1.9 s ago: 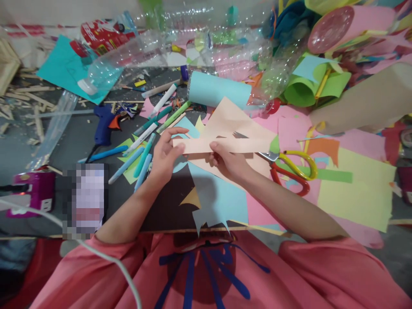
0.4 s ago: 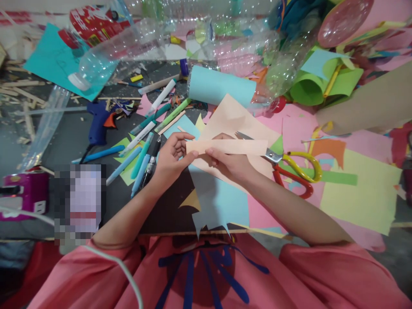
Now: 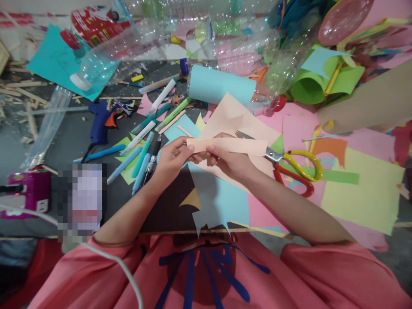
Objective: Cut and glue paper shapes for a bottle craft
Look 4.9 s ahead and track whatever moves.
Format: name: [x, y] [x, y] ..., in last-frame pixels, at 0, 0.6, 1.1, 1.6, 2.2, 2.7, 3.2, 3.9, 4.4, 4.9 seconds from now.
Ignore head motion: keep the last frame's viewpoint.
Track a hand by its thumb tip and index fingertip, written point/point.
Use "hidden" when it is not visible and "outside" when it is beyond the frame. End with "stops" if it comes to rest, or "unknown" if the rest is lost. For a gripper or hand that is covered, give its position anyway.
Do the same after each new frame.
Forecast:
peach paper strip: [227, 146] [221, 146] [220, 146] [219, 147] [217, 146] [212, 140] [214, 145] [197, 151] [199, 149] [201, 146]
left hand: [199, 146]/[196, 146] [200, 146]/[191, 148] [201, 146]/[191, 149] [201, 148]/[191, 148] [198, 147]/[190, 148] [193, 141]/[185, 143] [196, 142]/[187, 145] [198, 154]/[191, 150] [202, 152]/[191, 148] [192, 142]/[191, 145]

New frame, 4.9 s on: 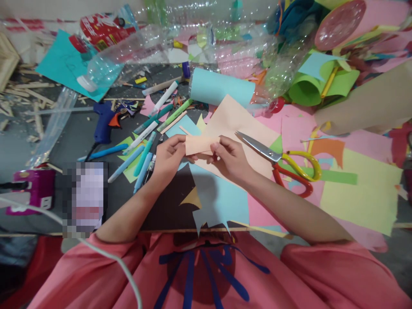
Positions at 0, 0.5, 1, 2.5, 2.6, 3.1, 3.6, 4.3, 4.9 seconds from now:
right hand: [211, 143]/[214, 154] [212, 141]/[213, 146] [213, 140]/[211, 145] [213, 140]/[215, 147] [213, 139]/[216, 146] [213, 139]/[218, 146] [212, 140]/[218, 148] [214, 137]/[218, 146] [205, 150]/[204, 137]

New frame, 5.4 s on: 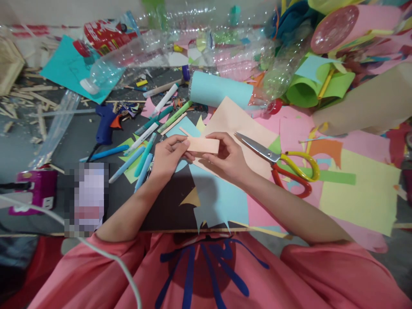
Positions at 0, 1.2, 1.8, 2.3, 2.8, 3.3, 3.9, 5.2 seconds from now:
right hand: [202, 155]/[205, 140] [210, 141]/[215, 147] [201, 156]/[203, 140] [203, 154]/[205, 140] [206, 150]/[210, 134] [212, 139]/[216, 148] [206, 145]/[207, 139] [210, 140]/[215, 143]

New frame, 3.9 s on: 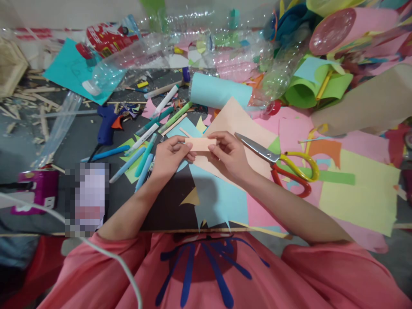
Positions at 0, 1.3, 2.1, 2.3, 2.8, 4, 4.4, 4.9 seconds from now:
left hand: [194, 144]/[189, 145] [196, 141]/[187, 149] [197, 143]/[189, 150] [195, 142]/[190, 150] [194, 141]/[188, 147] [200, 152]/[201, 141] [198, 151]/[199, 141] [200, 152]/[193, 144]
right hand: [206, 146]/[207, 140] [210, 141]/[215, 144] [215, 138]/[216, 146] [209, 142]/[214, 147] [210, 140]/[215, 143] [215, 135]/[210, 132] [215, 135]/[212, 132] [217, 134]/[214, 131]

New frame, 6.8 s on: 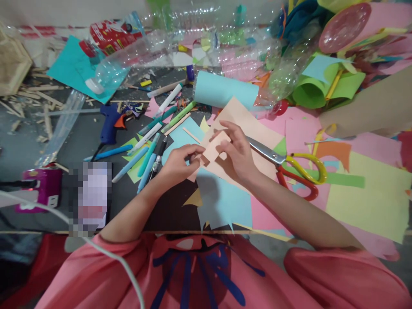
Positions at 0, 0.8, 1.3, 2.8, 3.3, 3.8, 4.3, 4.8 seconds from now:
peach paper strip: [216, 147] [195, 148] [202, 163] [205, 145] [207, 149] [210, 158] stops
scissors with red and yellow handles: [283, 160] [283, 160] [283, 160] [281, 162] [287, 163] [258, 167] [259, 165] [262, 166]
left hand: [200, 160]/[206, 158] [189, 139]/[176, 122] [199, 152]/[196, 133] [206, 163]/[206, 131] [206, 163]/[207, 134] [210, 171]/[215, 142] [210, 170]/[214, 143] [209, 169]/[212, 140]
right hand: [217, 142]/[216, 128] [216, 158]/[223, 177] [203, 163]/[201, 163] [293, 173]/[281, 157] [280, 174]/[280, 162] [250, 178]/[250, 167] [249, 180]/[251, 168] [256, 173]/[259, 169]

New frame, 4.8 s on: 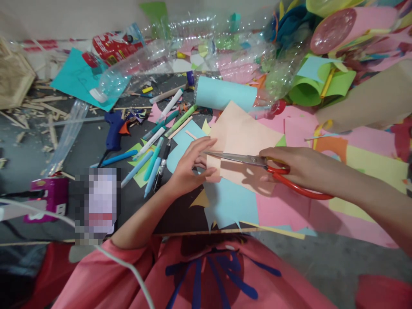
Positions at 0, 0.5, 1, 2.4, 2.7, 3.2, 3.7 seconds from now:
peach paper strip: [214, 160] [192, 149] [209, 161] [216, 150] stops
scissors with red and yellow handles: [265, 163] [294, 163] [288, 155] stops
small peach paper piece: hidden [180, 119] hidden [192, 132] stops
left hand: [214, 169]/[216, 141] [197, 147]/[181, 121] [202, 165]/[214, 142] [222, 160]/[211, 159] [215, 159]/[209, 162] [216, 152]/[205, 154] [217, 153]/[206, 161]
right hand: [259, 171]/[262, 167] [295, 169]/[288, 159] [294, 161]/[287, 155] [221, 154]/[223, 138] [223, 147]/[226, 152] [223, 146]/[226, 151] [226, 143]/[229, 149]

